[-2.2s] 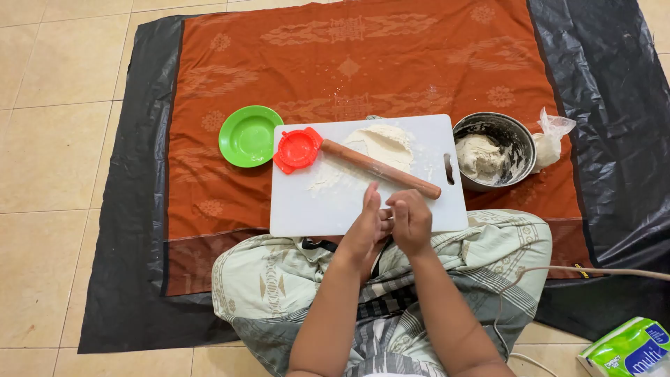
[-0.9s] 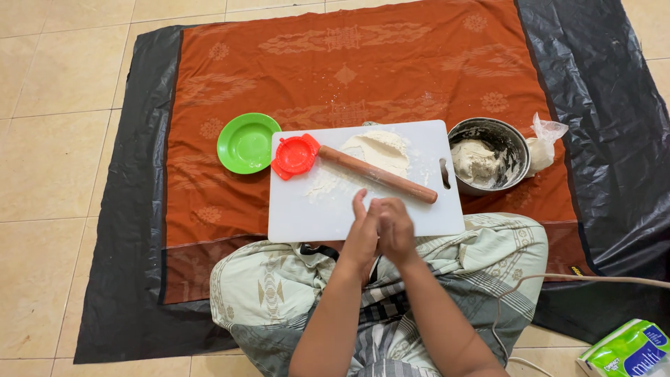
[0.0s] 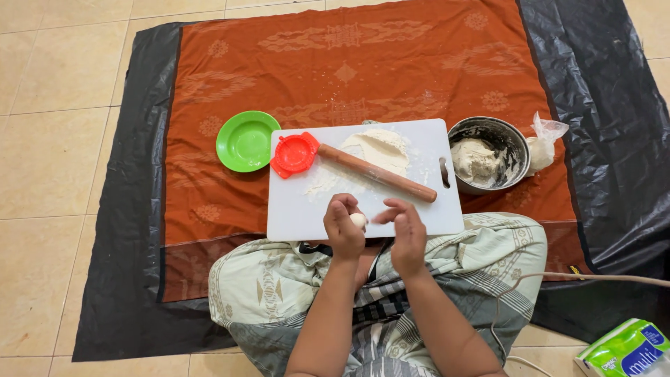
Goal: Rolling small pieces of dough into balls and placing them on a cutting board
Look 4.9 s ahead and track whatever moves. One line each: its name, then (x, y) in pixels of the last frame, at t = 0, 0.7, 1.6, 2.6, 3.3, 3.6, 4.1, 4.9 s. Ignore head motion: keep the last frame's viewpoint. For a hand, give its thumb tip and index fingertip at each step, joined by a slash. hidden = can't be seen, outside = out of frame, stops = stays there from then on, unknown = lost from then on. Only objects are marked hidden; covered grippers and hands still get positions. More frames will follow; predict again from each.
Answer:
small white dough ball: (358, 220) (398, 220) (358, 220) hidden (406, 215) (400, 216) stops
left hand: (330, 203)/(357, 204) (366, 197)/(378, 195) (356, 197)/(361, 213) (340, 197)/(353, 199) (372, 199)/(378, 200) (374, 200)/(377, 199) (390, 208)/(382, 199) (371, 199)/(366, 194)
right hand: (403, 215)/(384, 201) (378, 222)/(388, 213) (391, 229)/(380, 200) (388, 227)/(375, 195) (388, 204)/(395, 209) (412, 190)/(395, 206) (409, 196)/(411, 195) (379, 223)/(368, 207)

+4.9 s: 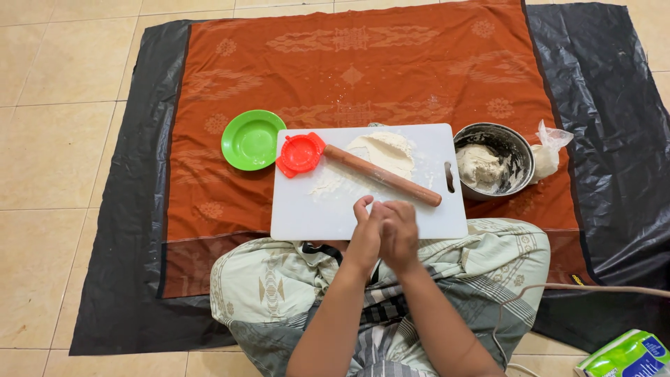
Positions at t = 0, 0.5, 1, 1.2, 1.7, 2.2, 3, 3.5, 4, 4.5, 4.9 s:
small white dough ball: (402, 217) (400, 219) (381, 221) (374, 222) (409, 217) (411, 217) (414, 218) (411, 220) (407, 223) (404, 225) (344, 208)
left hand: (377, 201)/(371, 196) (387, 207)/(384, 194) (353, 196)/(359, 212) (363, 195)/(371, 205) (389, 203)/(383, 202) (345, 194)/(353, 214) (376, 203)/(381, 200) (361, 195)/(359, 189) (377, 200)/(366, 197) (379, 201)/(377, 201) (352, 195)/(354, 198)
right hand: (385, 224)/(373, 208) (419, 202)/(411, 196) (378, 227)/(367, 208) (386, 231)/(367, 205) (394, 205)/(402, 218) (376, 226)/(368, 210) (393, 207)/(407, 203) (411, 220)/(386, 194) (382, 219)/(375, 214) (386, 217)/(403, 218) (394, 224)/(367, 195)

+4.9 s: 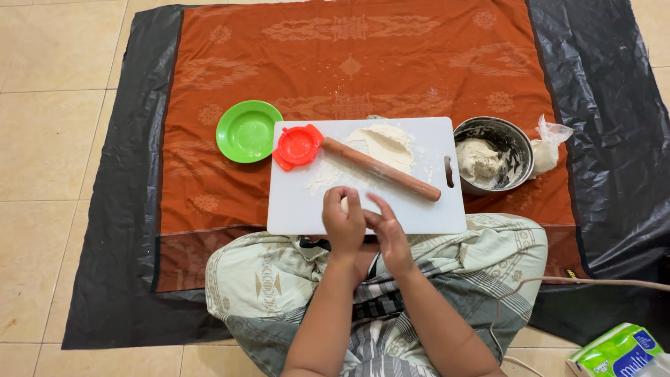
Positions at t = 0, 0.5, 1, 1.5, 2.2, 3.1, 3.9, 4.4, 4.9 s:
small white dough ball: (344, 205) (375, 213) (402, 220) (351, 204) (404, 219) (366, 215) (374, 208) (371, 217) (401, 226)
left hand: (353, 192)/(355, 195) (389, 204)/(366, 196) (373, 194)/(365, 196) (360, 193)/(359, 193) (399, 212)/(381, 205) (344, 200)/(365, 204) (388, 201)/(368, 179) (366, 199)/(369, 197) (383, 204)/(378, 198)
right hand: (396, 222)/(369, 192) (392, 211)/(374, 210) (380, 216)/(395, 216) (393, 226)/(377, 196) (386, 208)/(390, 219) (384, 241)/(370, 206) (409, 211)/(397, 192) (388, 234)/(370, 199) (405, 202)/(400, 227)

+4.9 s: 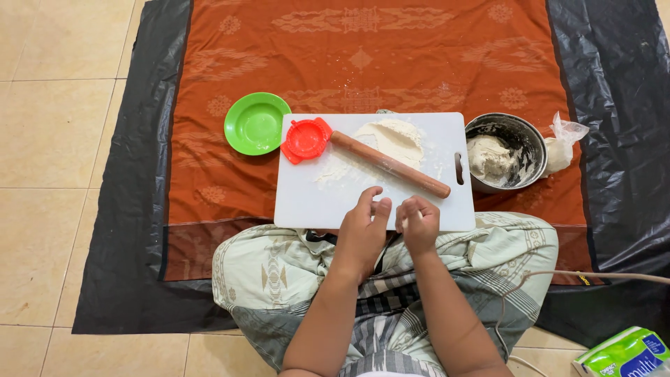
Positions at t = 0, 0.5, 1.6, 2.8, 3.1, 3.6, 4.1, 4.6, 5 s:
small white dough ball: (406, 221) hidden hidden hidden hidden (413, 213) (366, 198) (399, 209) (422, 217)
left hand: (389, 199)/(383, 193) (363, 189)/(362, 200) (366, 196)/(358, 185) (394, 196)/(385, 180) (354, 190)/(362, 200) (391, 198)/(393, 194) (376, 195)/(371, 183) (381, 198)/(367, 191) (384, 202)/(378, 191)
right hand: (410, 197)/(405, 222) (399, 214)/(386, 198) (397, 234)/(389, 191) (413, 205)/(401, 186) (407, 218)/(384, 204) (393, 202)/(402, 210) (397, 215)/(393, 197) (381, 216)/(372, 201) (400, 209)/(420, 207)

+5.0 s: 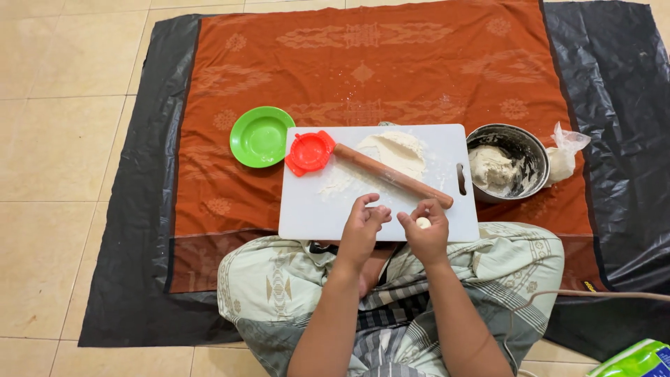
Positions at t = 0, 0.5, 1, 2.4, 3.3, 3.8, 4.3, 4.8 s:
small white dough ball: (423, 223) hidden hidden (408, 226) (404, 225) (401, 225) (348, 223) (384, 223)
left hand: (385, 208)/(379, 198) (353, 192)/(363, 200) (379, 202)/(384, 199) (389, 211)/(390, 215) (362, 199)/(370, 196) (389, 213)/(386, 202) (339, 201)/(350, 217) (374, 206)/(375, 197)
right hand: (401, 215)/(421, 213) (402, 224)/(381, 202) (406, 215)/(388, 221) (384, 215)/(395, 233) (374, 229)/(361, 208) (413, 201)/(400, 218) (389, 240)/(363, 225) (399, 210)/(385, 215)

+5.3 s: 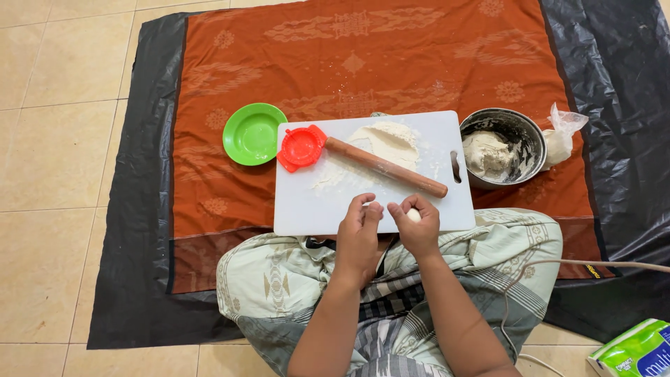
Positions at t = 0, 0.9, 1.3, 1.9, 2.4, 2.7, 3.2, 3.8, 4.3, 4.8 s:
small white dough ball: (414, 215) (407, 221) (405, 223) (351, 216) (394, 218) (418, 220) (356, 216) (412, 217) (396, 219) (379, 221)
left hand: (377, 204)/(377, 199) (359, 198)/(366, 192) (371, 203)/(380, 197) (324, 201)/(349, 205) (374, 203)/(378, 193) (382, 208)/(387, 203) (341, 200)/(359, 205) (384, 206)/(383, 198) (367, 201)/(363, 186) (362, 198)/(383, 196)
right hand: (390, 204)/(404, 215) (376, 216)/(366, 208) (377, 216)/(394, 225) (388, 229)/(367, 218) (406, 205)/(392, 202) (397, 209)/(415, 216) (395, 230)/(373, 201) (394, 209)/(403, 207) (401, 231)/(394, 191) (387, 241)/(374, 207)

